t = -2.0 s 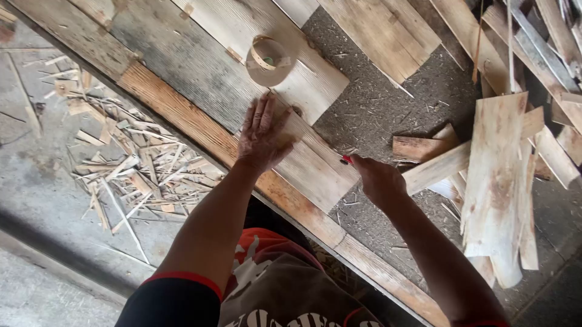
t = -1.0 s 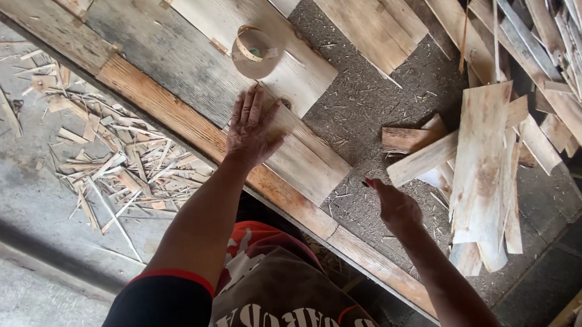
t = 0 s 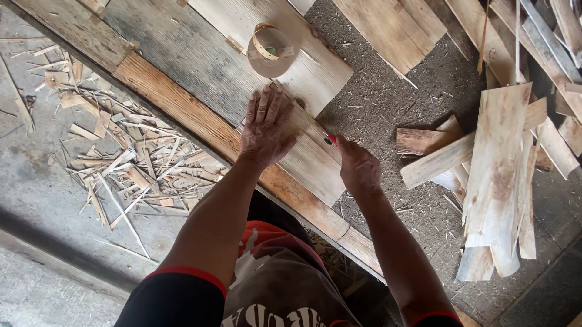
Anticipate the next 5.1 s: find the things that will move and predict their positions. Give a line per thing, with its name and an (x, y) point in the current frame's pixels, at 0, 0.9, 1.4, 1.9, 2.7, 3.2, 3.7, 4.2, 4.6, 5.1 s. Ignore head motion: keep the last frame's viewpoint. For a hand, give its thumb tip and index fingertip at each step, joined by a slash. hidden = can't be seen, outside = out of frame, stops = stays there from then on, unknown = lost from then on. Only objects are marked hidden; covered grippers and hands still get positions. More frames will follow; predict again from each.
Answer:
red utility knife: (332, 139) (392, 168) (309, 109) (297, 102) (300, 97) (367, 126) (342, 113) (344, 149) (340, 152) (351, 83)
right hand: (346, 153)/(338, 135) (399, 176)/(399, 167) (315, 114)/(316, 117) (306, 108)/(308, 100) (309, 111)/(310, 101) (349, 119)/(347, 117) (329, 118)/(331, 98) (325, 160)/(343, 149) (324, 160)/(339, 153) (331, 88)/(343, 93)

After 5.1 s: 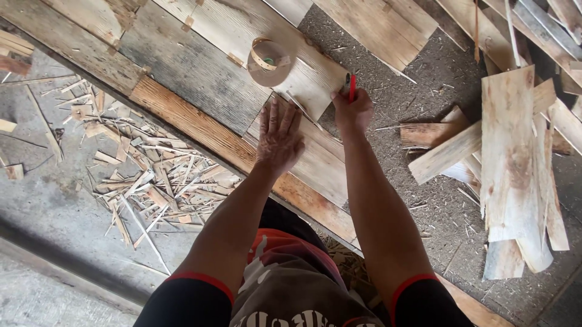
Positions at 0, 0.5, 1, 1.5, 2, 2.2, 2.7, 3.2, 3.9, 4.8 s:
red utility knife: (352, 87) (342, 84) (351, 137) (340, 144) (337, 143) (340, 144) (358, 157) (366, 166) (410, 194) (356, 109)
long thin wood sliver: (304, 111) (304, 111) (304, 111) (304, 111) (304, 111) (304, 111) (304, 111) (304, 111) (304, 111) (344, 88)
left hand: (302, 138)/(298, 109) (300, 137)/(302, 110) (302, 138)/(301, 112) (305, 136)/(297, 107) (307, 138)/(310, 110) stops
right hand: (333, 94)/(345, 98) (328, 96)/(337, 97) (354, 138)/(353, 138) (354, 154)/(350, 150) (352, 156)/(351, 147) (355, 156)/(353, 148) (370, 167)/(368, 160) (377, 177)/(378, 172) (413, 202)/(414, 199) (345, 117)/(351, 110)

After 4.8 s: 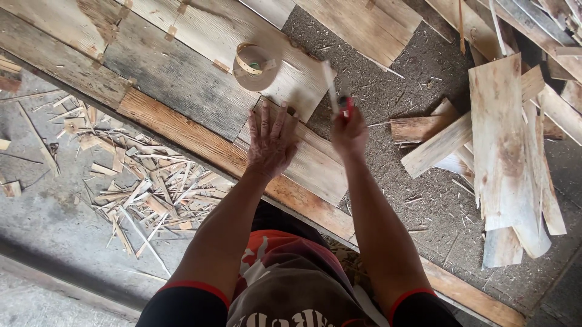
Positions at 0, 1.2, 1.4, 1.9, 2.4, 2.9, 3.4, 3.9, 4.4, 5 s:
red utility knife: (346, 104) (388, 126) (388, 126) (388, 126) (388, 126) (388, 126) (388, 126) (388, 126) (385, 110) (384, 99)
roll of brown tape: (255, 68) (255, 68) (255, 68) (255, 68) (255, 68) (262, 48) (298, 16) (291, 11) stops
long thin wood sliver: (330, 85) (398, 81) stops
right hand: (336, 114)/(342, 105) (303, 100)/(315, 69) (305, 97)/(313, 69) (301, 99)/(308, 70) (281, 91)/(301, 61) (256, 86)/(275, 31) (284, 41)/(326, 6) (295, 43)/(341, 7) (377, 127)/(397, 114) (384, 113)/(392, 110)

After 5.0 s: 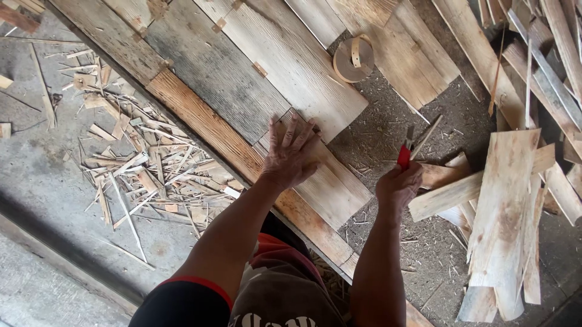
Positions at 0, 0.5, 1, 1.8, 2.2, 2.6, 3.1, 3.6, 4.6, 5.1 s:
red utility knife: (405, 154) (319, 93) (319, 92) (328, 105) (327, 106) (345, 93) (374, 60) (360, 74) (343, 56) (344, 44)
roll of brown tape: (354, 59) (354, 59) (354, 59) (354, 59) (354, 59) (354, 59) (356, 65) (350, 81) (330, 123) (330, 123)
left hand: (322, 165)/(321, 132) (325, 166)/(324, 132) (323, 158)/(323, 130) (295, 62)/(292, 34) (317, 61)/(302, 22) (318, 63)/(301, 25) (316, 63)/(300, 25) (312, 59)/(300, 24) (312, 64)/(302, 28) (314, 68)/(292, 9)
right hand: (399, 166)/(407, 165) (321, 103)/(326, 73) (320, 105)/(326, 76) (322, 117)/(339, 91) (320, 117)/(337, 93) (333, 101)/(351, 82) (341, 88)/(388, 59) (337, 104)/(380, 62) (355, 84)/(355, 42) (350, 56)/(352, 45)

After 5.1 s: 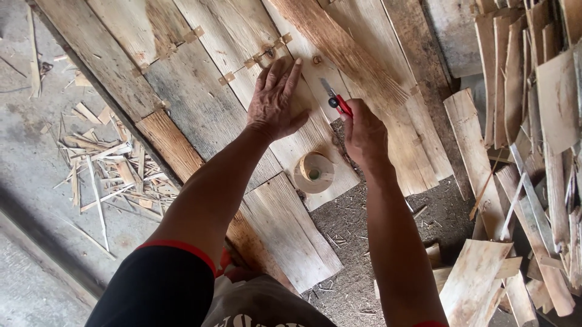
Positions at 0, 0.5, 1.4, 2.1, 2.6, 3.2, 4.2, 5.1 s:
red utility knife: (341, 104) (323, 93) (326, 102) (337, 118) (347, 140) (339, 106) (356, 233) (338, 228)
left hand: (308, 115)/(296, 58) (309, 115)/(295, 57) (307, 113)/(303, 65) (307, 113)/(304, 67) (309, 115)/(304, 69) (309, 115)/(304, 70) (311, 106)/(313, 75) (321, 97)/(324, 69)
right hand: (345, 113)/(349, 104) (334, 105)/(330, 85) (338, 116)/(333, 95) (352, 131)/(344, 108) (358, 154)/(354, 132) (326, 119)/(335, 116) (338, 237)/(355, 227) (320, 233)/(334, 233)

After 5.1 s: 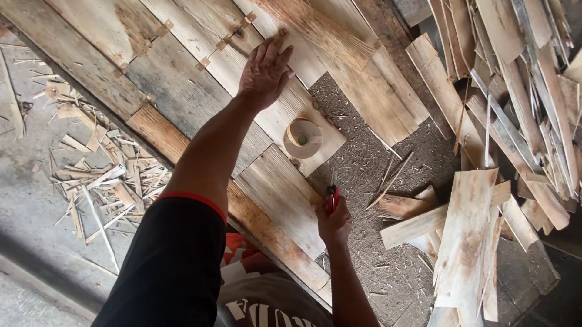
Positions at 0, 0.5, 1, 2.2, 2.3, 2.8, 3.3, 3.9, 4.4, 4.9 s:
red utility knife: (332, 197) (333, 194) (334, 191) (326, 185) (318, 191) (301, 200) stops
short pale veneer sheet: (291, 201) (291, 200) (290, 198) (285, 192) (284, 192) (284, 193) (284, 195) (287, 193) stops
left hand: (292, 73)/(290, 45) (271, 138)/(260, 105) (271, 142)/(260, 103) (248, 175)/(245, 127) (249, 173)/(247, 125) (248, 173)/(246, 126) (256, 163)/(266, 137) (290, 187)/(273, 151) (288, 184)/(272, 147) (281, 184)/(264, 148)
right hand: (315, 205)/(329, 203) (315, 203)/(329, 200) (316, 200)/(330, 196) (312, 191)/(325, 188) (309, 197)/(317, 193) (282, 214)/(300, 201) (284, 213)/(310, 190) (287, 213)/(314, 182) (286, 204)/(313, 186) (283, 205)/(320, 185)

